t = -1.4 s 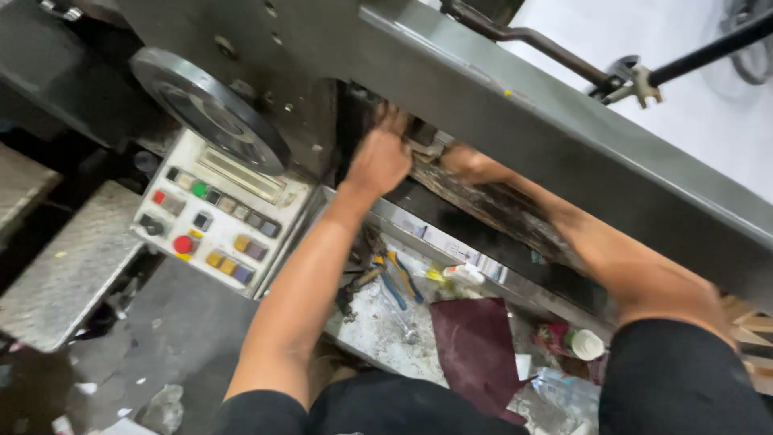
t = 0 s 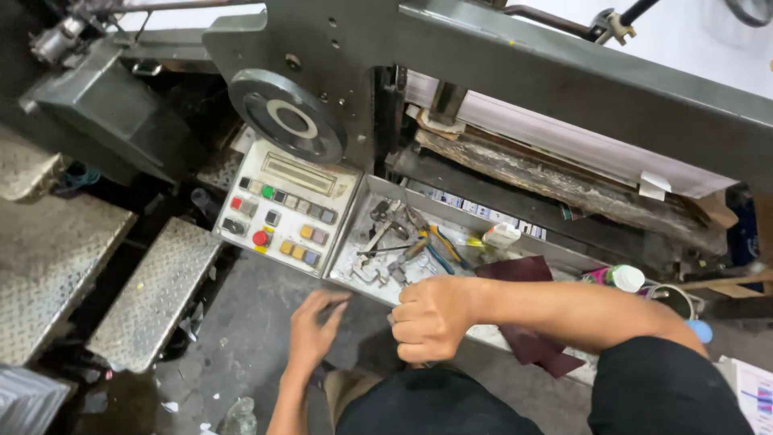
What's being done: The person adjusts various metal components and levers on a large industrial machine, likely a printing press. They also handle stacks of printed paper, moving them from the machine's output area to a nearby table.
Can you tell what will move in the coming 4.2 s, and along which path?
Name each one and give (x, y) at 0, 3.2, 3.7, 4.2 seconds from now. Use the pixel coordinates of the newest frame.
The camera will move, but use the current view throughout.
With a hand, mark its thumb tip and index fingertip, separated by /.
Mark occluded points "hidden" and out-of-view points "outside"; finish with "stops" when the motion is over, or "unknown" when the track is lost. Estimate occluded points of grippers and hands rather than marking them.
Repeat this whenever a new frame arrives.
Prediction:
right hand: (404, 358)/(427, 338) outside outside (756, 112)/(753, 104)

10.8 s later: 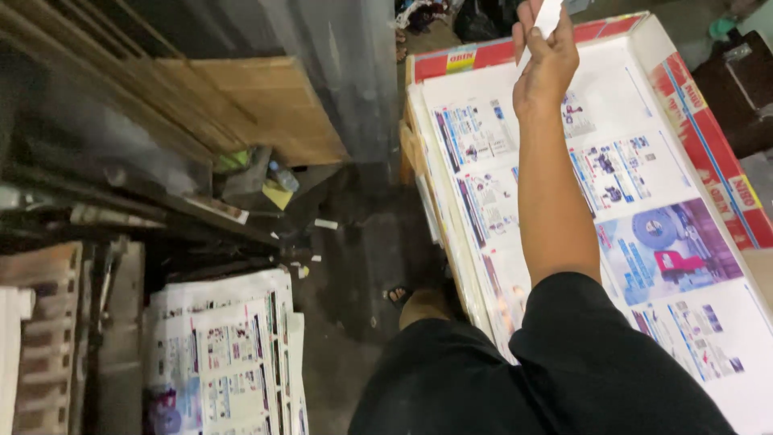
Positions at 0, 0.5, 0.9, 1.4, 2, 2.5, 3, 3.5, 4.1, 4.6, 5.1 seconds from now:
small white paper slip: (545, 21) (475, 144) (364, 123) (307, 225) outside outside outside outside outside outside hidden
right hand: (535, 28)/outside (465, 121)/(463, 122) (359, 110)/(364, 119) (312, 226)/(306, 228) outside outside outside outside outside outside outside

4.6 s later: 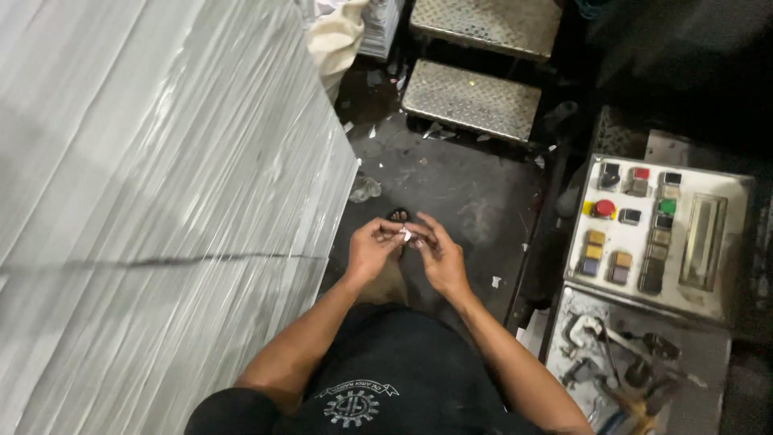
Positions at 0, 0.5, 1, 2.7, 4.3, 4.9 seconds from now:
left hand: (402, 235)/(400, 229) (280, 12)/(264, 18) (418, 138)/(416, 131) (645, 80)/(672, 55) (654, 44)/(684, 26) (599, 107)/(610, 125)
right hand: (418, 242)/(420, 216) (467, 193)/(474, 169) (545, 139)/(561, 124) outside unknown

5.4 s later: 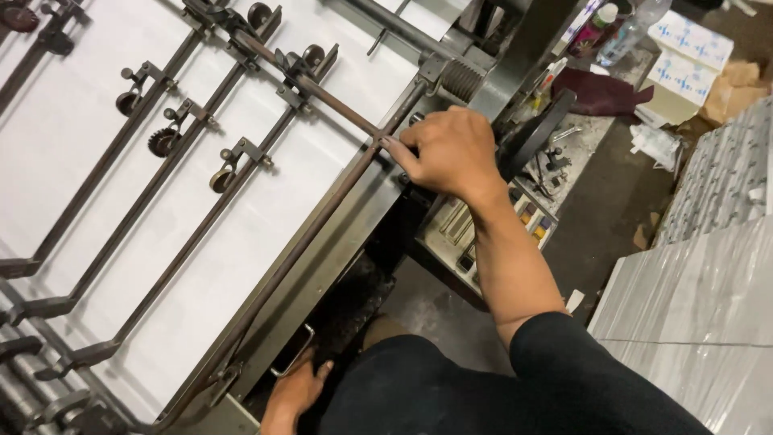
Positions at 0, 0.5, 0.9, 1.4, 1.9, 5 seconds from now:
left hand: (328, 367)/(310, 355) (319, 381)/(299, 371) (316, 360)/(300, 350) (320, 361)/(306, 346) (324, 361)/(307, 339) (315, 345)/(296, 335)
right hand: (387, 143)/(406, 150) (373, 164)/(395, 170) (383, 138)/(400, 146) (389, 137)/(403, 141) (389, 136)/(406, 139) unknown

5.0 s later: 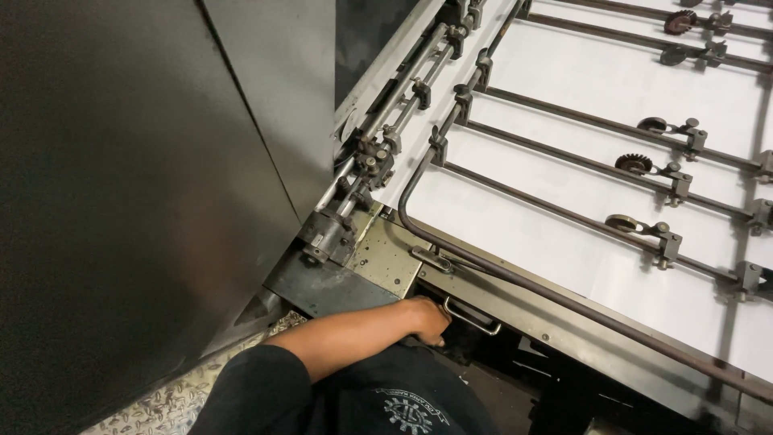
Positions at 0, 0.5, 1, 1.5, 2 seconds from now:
left hand: (438, 347)/(436, 324) (431, 350)/(427, 330) (439, 341)/(435, 320) (435, 345)/(429, 328) (433, 359)/(430, 338)

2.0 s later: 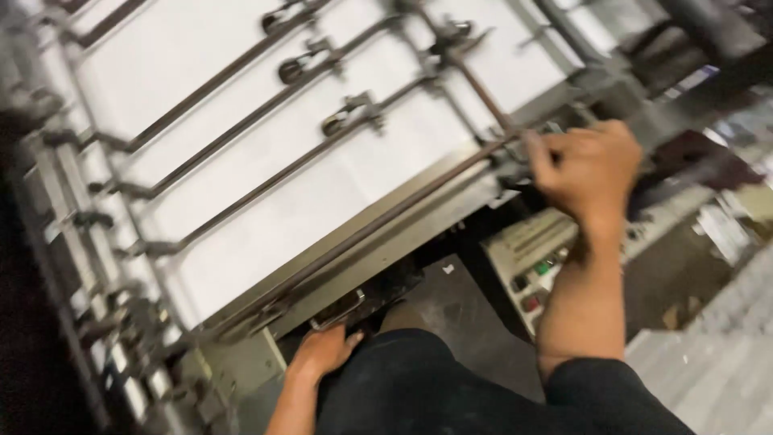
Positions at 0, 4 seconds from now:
left hand: (356, 337)/(342, 323) (338, 361)/(324, 352)
right hand: (526, 136)/(539, 150) (495, 133)/(501, 159)

